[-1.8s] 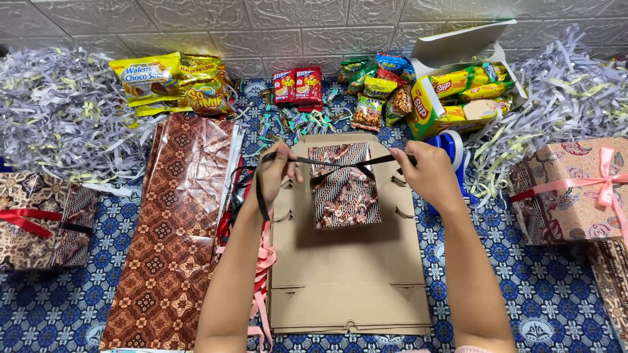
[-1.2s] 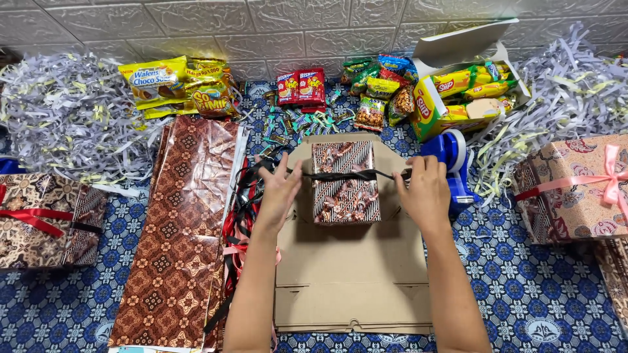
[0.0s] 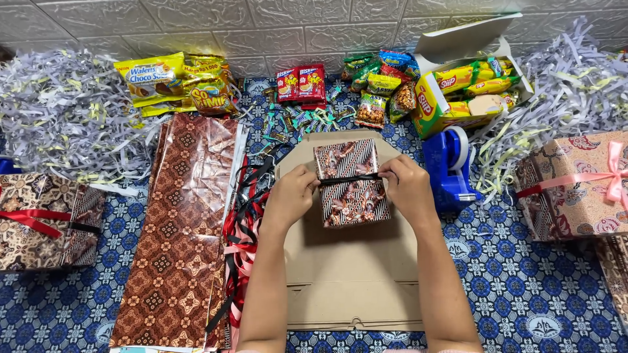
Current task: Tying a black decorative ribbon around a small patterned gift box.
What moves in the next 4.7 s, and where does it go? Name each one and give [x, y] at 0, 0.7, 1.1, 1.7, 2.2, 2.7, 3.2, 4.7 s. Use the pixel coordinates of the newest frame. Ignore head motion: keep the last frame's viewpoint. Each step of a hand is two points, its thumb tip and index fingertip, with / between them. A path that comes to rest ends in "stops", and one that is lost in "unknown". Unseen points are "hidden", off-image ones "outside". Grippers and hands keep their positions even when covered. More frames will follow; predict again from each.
black satin ribbon: [349, 178] [350, 177] [349, 175] [351, 177] [344, 186] [345, 157] [359, 147] [351, 153]
left hand: [317, 181]/[311, 192] [316, 177]/[311, 185] [335, 185]/[335, 178] [326, 174]/[323, 177] [287, 156]/[295, 167] [309, 148]/[318, 159] [365, 171]/[353, 143] [351, 144]/[352, 149]
right hand: [382, 170]/[380, 175] [389, 168]/[384, 175] [365, 169]/[376, 177] [363, 176]/[369, 170] [388, 153]/[401, 159] [364, 145]/[372, 158] [362, 153]/[371, 135] [353, 192]/[365, 171]

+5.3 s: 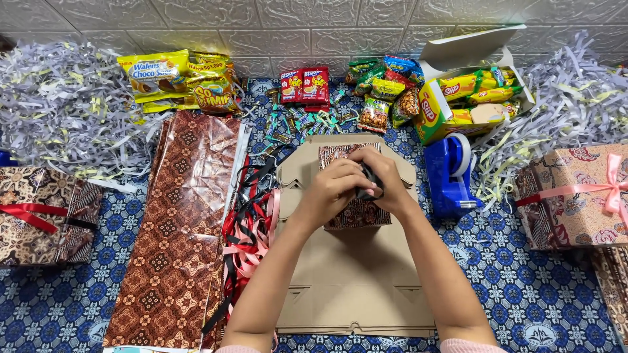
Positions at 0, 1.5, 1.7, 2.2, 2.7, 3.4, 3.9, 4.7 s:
black satin ribbon: [367, 182] [354, 180] [354, 180] [355, 179] [356, 175] [364, 181] [363, 181] [357, 181]
left hand: [369, 187]/[370, 188] [338, 186]/[326, 174] [338, 185]/[332, 178] [336, 181]/[324, 182] [330, 179]/[340, 175] [328, 191]/[353, 184] [328, 190]/[353, 183] [335, 176]/[337, 171]
right hand: [360, 191]/[346, 162] [381, 178]/[385, 175] [380, 177]/[384, 174] [380, 176]/[381, 175] [382, 173]/[382, 169] [394, 193]/[389, 191] [381, 185]/[387, 180] [381, 180]/[381, 181]

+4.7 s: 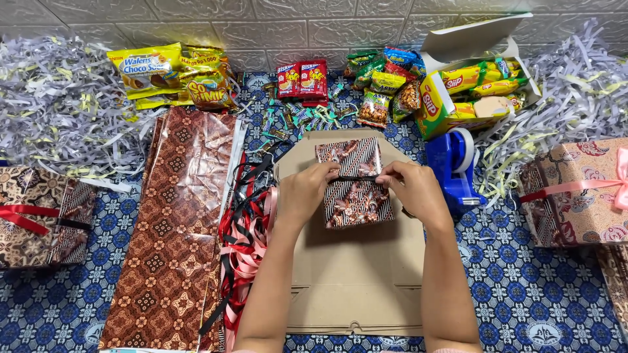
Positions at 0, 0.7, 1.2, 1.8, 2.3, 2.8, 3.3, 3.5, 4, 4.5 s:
left hand: [333, 174]/[335, 169] [329, 185]/[349, 180] [322, 185]/[350, 181] [324, 186]/[347, 182] [325, 186]/[346, 183] [321, 177]/[312, 184] [330, 182]/[317, 186] [331, 188]/[316, 193] [348, 192]/[350, 187] [348, 181]/[347, 174]
right hand: [380, 178]/[381, 179] [382, 173]/[385, 173] [387, 181]/[392, 181] [366, 189]/[367, 188] [357, 176]/[359, 174] [353, 173]/[356, 169] [352, 174]/[355, 171] [351, 175]/[355, 172] [355, 174]/[356, 170] [355, 180]/[351, 176]

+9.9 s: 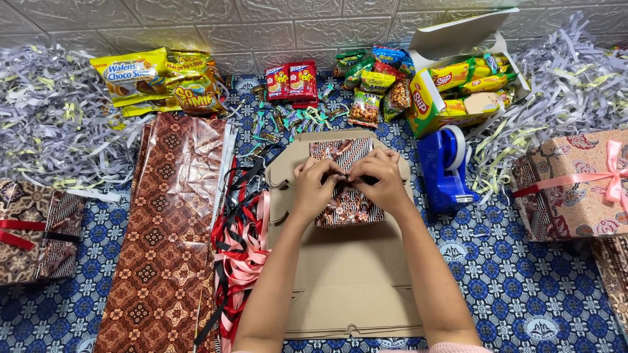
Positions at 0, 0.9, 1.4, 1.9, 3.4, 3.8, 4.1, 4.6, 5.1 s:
black satin ribbon: [346, 178] [351, 177] [350, 175] [354, 179] [351, 176] [354, 176] [354, 175] [354, 176] [359, 181]
left hand: [343, 175]/[343, 174] [343, 177]/[345, 177] [340, 177]/[344, 178] [340, 183]/[344, 180] [337, 185]/[339, 186] [336, 182]/[337, 190] [334, 185]/[336, 189] [342, 189]/[344, 176] [347, 205]/[355, 190]
right hand: [350, 180]/[350, 182] [351, 177]/[350, 172] [353, 176]/[348, 169] [352, 185]/[351, 174] [354, 165]/[366, 161] [360, 163]/[376, 168] [361, 162]/[379, 167] [368, 171]/[374, 156] [371, 185]/[363, 171]

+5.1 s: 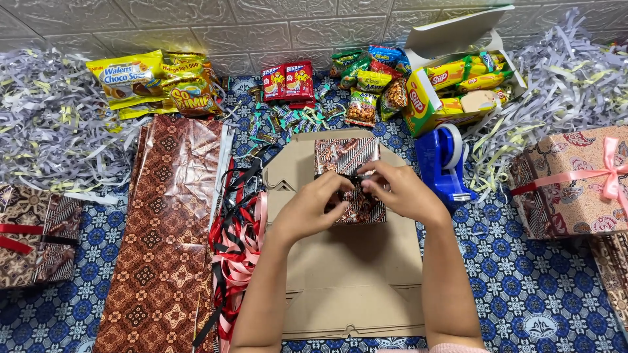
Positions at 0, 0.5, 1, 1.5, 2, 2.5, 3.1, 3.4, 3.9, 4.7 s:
black satin ribbon: [355, 180] [351, 177] [355, 174] [356, 171] [356, 169] [356, 173] [352, 171] [350, 171] [351, 170] [343, 172]
left hand: [343, 205]/[351, 190] [340, 190]/[341, 179] [352, 180]/[352, 168] [352, 175]/[350, 172] [350, 171]/[350, 169] [351, 174]/[351, 170] [343, 176]/[340, 166] [337, 179]/[335, 175] [339, 178]/[336, 174] [335, 170]/[334, 171]
right hand: [367, 184]/[359, 171] [363, 173]/[356, 166] [364, 168]/[363, 166] [363, 166]/[366, 168] [364, 169]/[364, 165] [376, 167]/[366, 171] [369, 165]/[364, 156] [368, 164]/[365, 160] [367, 166]/[364, 156] [352, 173]/[350, 169]

